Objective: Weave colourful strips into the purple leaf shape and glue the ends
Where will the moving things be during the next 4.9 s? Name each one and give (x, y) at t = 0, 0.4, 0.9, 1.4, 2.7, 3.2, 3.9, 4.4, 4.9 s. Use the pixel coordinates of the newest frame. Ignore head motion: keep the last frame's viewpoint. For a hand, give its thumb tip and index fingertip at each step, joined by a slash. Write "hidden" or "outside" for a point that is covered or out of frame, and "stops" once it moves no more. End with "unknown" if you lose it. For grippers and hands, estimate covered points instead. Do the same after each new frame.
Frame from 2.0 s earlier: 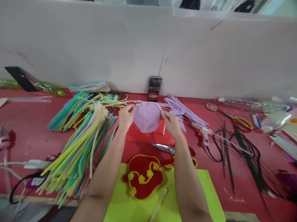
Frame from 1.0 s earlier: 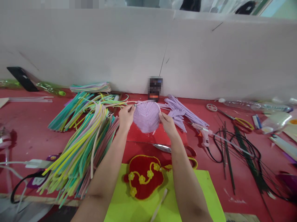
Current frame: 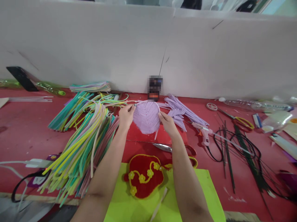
purple woven leaf shape: (147, 118) (147, 117) (152, 115) (137, 121) (126, 125) (145, 115) (154, 132) (152, 132) (152, 132)
red fan with yellow flowers: (145, 176) (145, 176) (145, 176) (145, 176) (145, 176) (145, 176) (145, 176) (146, 177) (149, 154)
single pale pink pipe cleaner: (158, 107) (158, 106) (173, 99) (182, 104) hidden hidden hidden hidden hidden
left hand: (135, 106)/(136, 108) (134, 106)/(136, 107) (142, 108)/(141, 105) (137, 106)/(142, 108) (138, 112)/(139, 112) (136, 105)/(143, 107) (152, 130)/(154, 128) (153, 162)/(156, 161) (156, 136)/(158, 136)
right hand: (159, 114)/(159, 119) (159, 114)/(157, 118) (165, 111)/(160, 113) (182, 109)/(177, 112) (144, 125)/(144, 130) (153, 116)/(155, 121) (163, 124)/(165, 129) (164, 122)/(165, 127) (164, 124)/(165, 129)

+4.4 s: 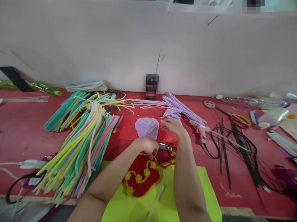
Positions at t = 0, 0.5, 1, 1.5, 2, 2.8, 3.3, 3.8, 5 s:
red fan with yellow flowers: (142, 175) (145, 152) (142, 147) (149, 111) (151, 121) (161, 113) (170, 113) (159, 115) (152, 118)
left hand: (150, 161)/(152, 159) (153, 134)/(155, 135) (150, 124)/(151, 125) (142, 108)/(142, 105) (146, 113)/(145, 108) (138, 101)/(148, 105) (139, 101)/(152, 108) (145, 105)/(154, 107) (142, 115)/(144, 112)
right hand: (161, 121)/(162, 125) (161, 123)/(161, 128) (158, 139)/(160, 137) (163, 119)/(164, 123) (160, 118)/(160, 120) (164, 110)/(161, 115) (161, 111)/(159, 118) (160, 111)/(158, 117) (160, 114)/(159, 117)

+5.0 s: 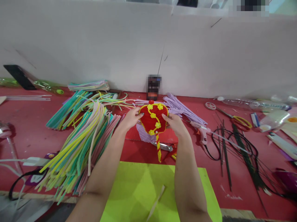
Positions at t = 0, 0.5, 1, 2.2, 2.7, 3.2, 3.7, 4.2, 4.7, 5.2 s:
red fan with yellow flowers: (154, 118) (153, 119) (155, 115) hidden hidden hidden (155, 111) (155, 115) (156, 115) (155, 134)
left hand: (144, 115)/(146, 112) (144, 115)/(146, 111) (145, 110)/(145, 107) (146, 107)/(148, 104) (146, 107)/(149, 104) (150, 107)/(154, 106) (144, 108)/(145, 108) (145, 111)/(144, 112) (146, 112)/(146, 112) (148, 111)/(150, 114)

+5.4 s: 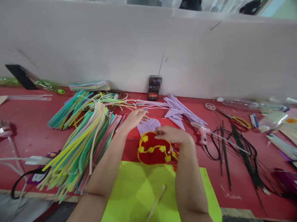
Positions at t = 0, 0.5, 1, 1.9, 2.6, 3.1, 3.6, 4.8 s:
red fan with yellow flowers: (154, 149) (147, 162) stops
left hand: (147, 111)/(149, 115) (140, 117)/(140, 118) unknown
right hand: (155, 136)/(156, 137) (152, 140)/(153, 140) (161, 123)/(164, 123) (159, 121)/(163, 124) (159, 123)/(160, 124) (144, 120)/(143, 125) (123, 122)/(120, 123) (114, 123)/(114, 124)

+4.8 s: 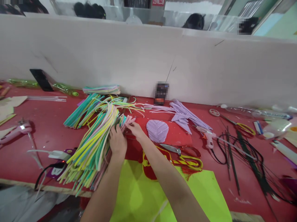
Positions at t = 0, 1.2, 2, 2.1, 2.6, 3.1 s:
bunch of multicoloured pipe cleaners: (113, 142) (114, 141) (114, 141) (114, 141) (116, 137) (129, 131)
left hand: (120, 135)/(119, 125) (121, 135)/(121, 125) (126, 129)/(124, 131) (124, 129)/(123, 131) (123, 136)/(119, 127) (132, 125)/(126, 113)
right hand: (126, 123)/(126, 125) (127, 119)/(128, 121) (125, 120)/(127, 125) (125, 120)/(127, 125) (126, 120)/(127, 123) (141, 126)/(133, 127)

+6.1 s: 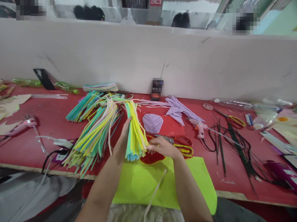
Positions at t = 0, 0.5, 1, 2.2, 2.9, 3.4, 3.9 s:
bunch of multicoloured pipe cleaners: hidden (147, 138) (146, 138) (147, 138) (145, 138) (141, 134) (131, 128)
small bunch of peach pipe cleaners: hidden hidden (153, 138) (154, 139) (158, 138) (156, 135) (171, 133)
right hand: (147, 147)/(151, 153) (157, 127)/(158, 131) (154, 130)/(154, 131) (154, 130)/(154, 131) (153, 131)/(153, 133) (153, 129)/(155, 137) (167, 129)/(167, 134)

